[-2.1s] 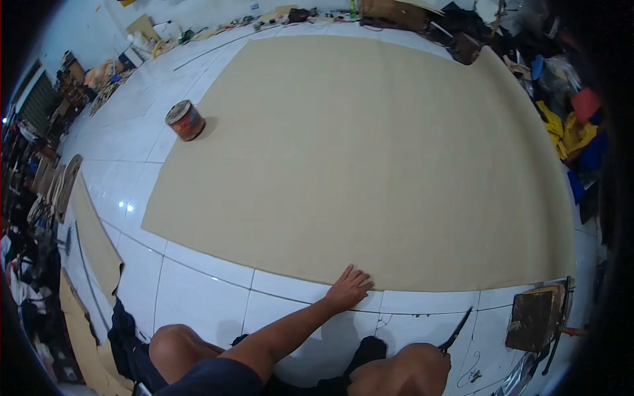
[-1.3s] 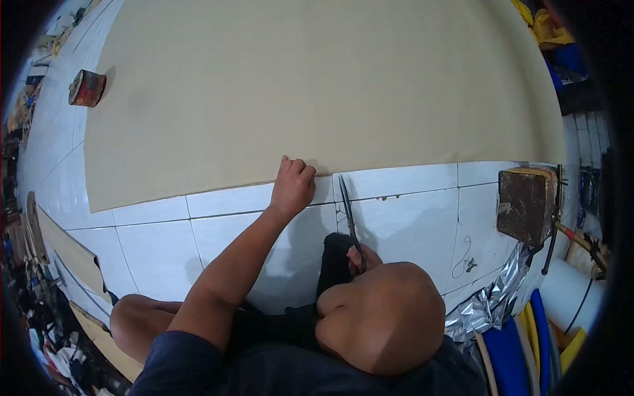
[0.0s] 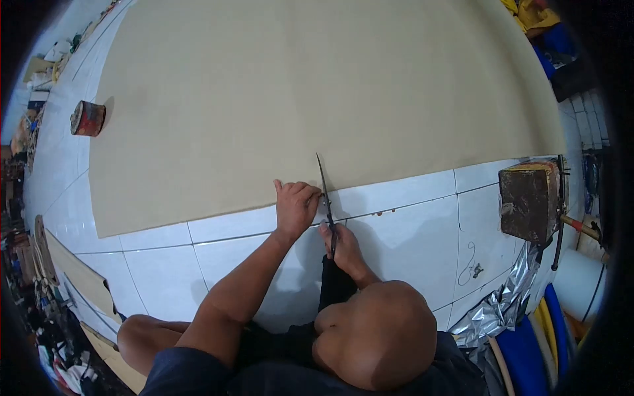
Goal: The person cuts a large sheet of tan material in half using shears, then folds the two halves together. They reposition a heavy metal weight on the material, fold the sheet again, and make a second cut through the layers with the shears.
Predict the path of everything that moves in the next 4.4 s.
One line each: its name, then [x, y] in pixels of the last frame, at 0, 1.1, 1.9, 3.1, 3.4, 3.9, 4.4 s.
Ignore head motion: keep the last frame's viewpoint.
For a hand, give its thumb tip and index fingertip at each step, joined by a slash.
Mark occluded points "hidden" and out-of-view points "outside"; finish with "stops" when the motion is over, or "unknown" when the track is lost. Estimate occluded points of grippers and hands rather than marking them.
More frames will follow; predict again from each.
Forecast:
large black shears: [328, 205] [321, 171] [311, 128] [305, 97] [297, 62] [292, 43] [288, 26]
left hand: [317, 196]/[318, 194] [316, 217]/[313, 196] [316, 223]/[313, 195] [331, 223]/[328, 191] stops
right hand: [322, 228]/[329, 241] [314, 187]/[321, 206] [305, 142]/[316, 166] [298, 111]/[307, 130] [289, 73]/[299, 91] [283, 49]/[294, 65] [279, 27]/[287, 46]

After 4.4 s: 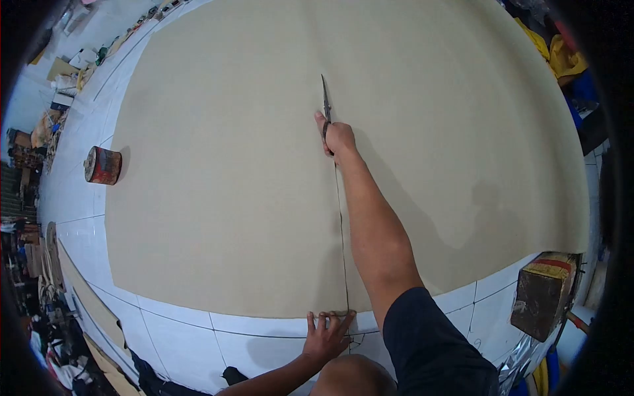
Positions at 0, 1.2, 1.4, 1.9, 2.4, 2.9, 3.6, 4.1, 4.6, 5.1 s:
large black shears: [327, 112] [315, 57] [311, 31] [305, 16] [301, 2] outside outside outside outside outside
left hand: [348, 340]/[352, 313] [339, 189]/[314, 159] [339, 194]/[315, 164] [340, 197]/[316, 167] [340, 196]/[315, 166] [300, 80]/[285, 70] [295, 34]/[283, 26] [295, 36]/[283, 30] stops
right hand: [316, 113]/[324, 140] [318, 110]/[324, 129] [315, 82]/[322, 100] [309, 59]/[318, 74] [303, 30]/[311, 42] [302, 21]/[309, 34] [298, 4]/[305, 14] outside/[303, 8] outside outside

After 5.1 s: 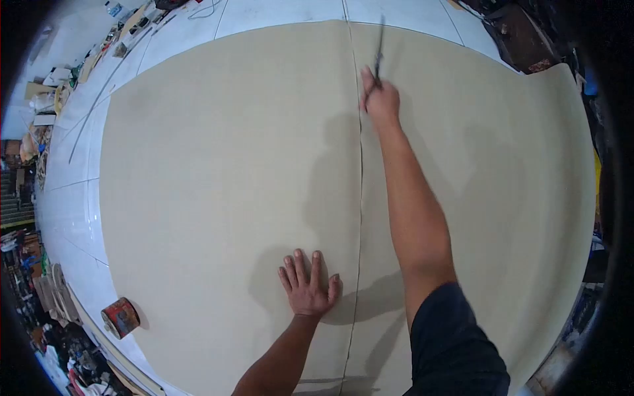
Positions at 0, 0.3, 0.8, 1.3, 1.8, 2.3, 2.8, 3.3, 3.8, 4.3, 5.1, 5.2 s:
large black shears: [378, 61] [435, 332] [414, 355] outside outside outside outside stops
large tan sheet of material: [480, 203] [480, 203] [480, 203] [480, 203] [480, 203] [480, 203] outside outside hidden hidden hidden hidden
left hand: [334, 278]/[315, 255] [333, 277]/[314, 252] [346, 298]/[315, 269] outside outside outside outside outside unknown
right hand: [364, 75]/[368, 100] [409, 340]/[422, 335] [396, 363]/[416, 364] outside outside outside outside unknown

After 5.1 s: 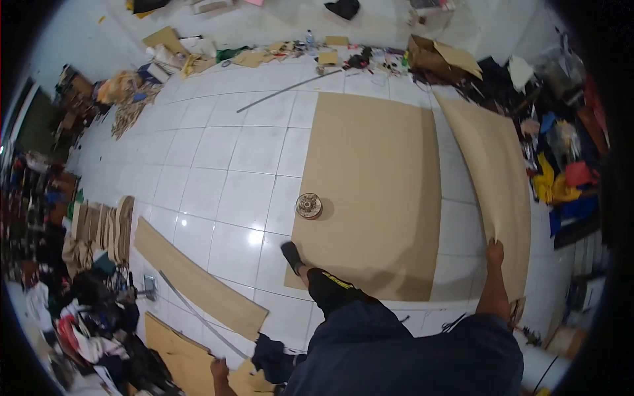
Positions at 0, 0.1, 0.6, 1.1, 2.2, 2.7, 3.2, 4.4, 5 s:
rusty red metal can weight: [309, 206] [309, 206] [309, 206] [309, 206] [309, 206] [309, 206] [311, 207] [285, 201] [284, 202]
large tan sheet of material: [495, 183] [488, 187] [434, 182] [406, 174] [389, 200] [393, 184] [398, 204] [374, 214] [383, 219]
left hand: [224, 357]/[223, 357] [206, 312]/[203, 310] [196, 193]/[195, 193] [218, 143]/[224, 143] [329, 146]/[327, 152] [324, 128]/[322, 120] [324, 149]/[323, 154] [321, 154]/[322, 156] [328, 146]/[326, 150]
right hand: [492, 237]/[494, 243] [476, 233]/[479, 238] [347, 215]/[353, 214] [298, 204]/[305, 207] [303, 249]/[306, 251] [306, 249]/[307, 250] [304, 197]/[310, 205] [281, 194]/[285, 201] [301, 276]/[298, 276]

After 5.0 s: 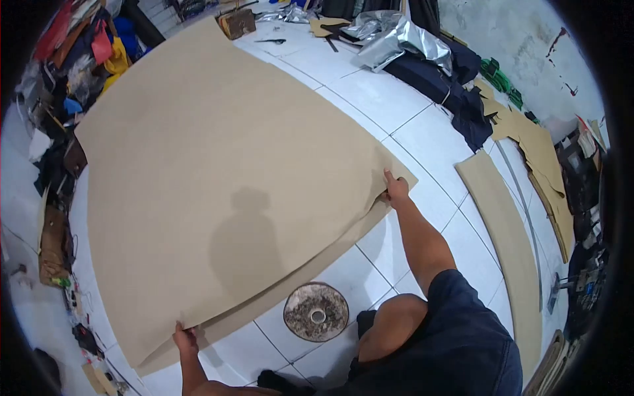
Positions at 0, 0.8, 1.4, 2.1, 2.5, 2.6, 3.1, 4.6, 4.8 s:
large tan sheet of material: [223, 178] [238, 174] [247, 181] [247, 179] [250, 195] [250, 200] [234, 244] [165, 275] [167, 275]
left hand: [175, 318]/[184, 317] [190, 336]/[194, 334] [196, 336]/[202, 336] [198, 336]/[203, 337] [197, 338]/[202, 336] [198, 339]/[202, 337] [197, 337]/[201, 337] [159, 362]/[164, 367] [155, 362]/[157, 370]
right hand: [385, 168]/[388, 179] [409, 163]/[408, 169] [403, 183]/[408, 191] [406, 182]/[412, 193] [405, 183]/[412, 177] [403, 185]/[405, 176] [336, 258]/[334, 243] [347, 254]/[339, 239] [348, 256]/[338, 240]

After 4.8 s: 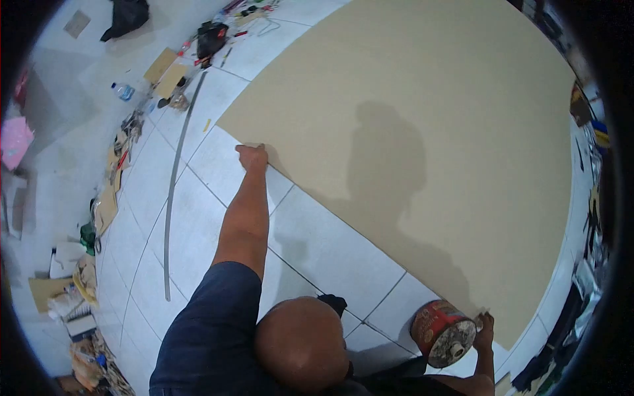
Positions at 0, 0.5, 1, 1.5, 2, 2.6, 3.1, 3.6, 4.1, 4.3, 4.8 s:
rusty red metal can weight: [444, 334] [444, 334] [445, 336] [477, 298] stops
large tan sheet of material: [421, 148] [467, 106] stops
left hand: [262, 144]/[249, 148] [393, 249]/[399, 222] [387, 252]/[396, 220] [390, 257]/[394, 219] [451, 328]/[449, 305] unknown
right hand: [470, 328]/[481, 314] [468, 324]/[481, 316] [453, 349]/[464, 347] [489, 308]/[496, 312] [510, 380]/[518, 360] unknown

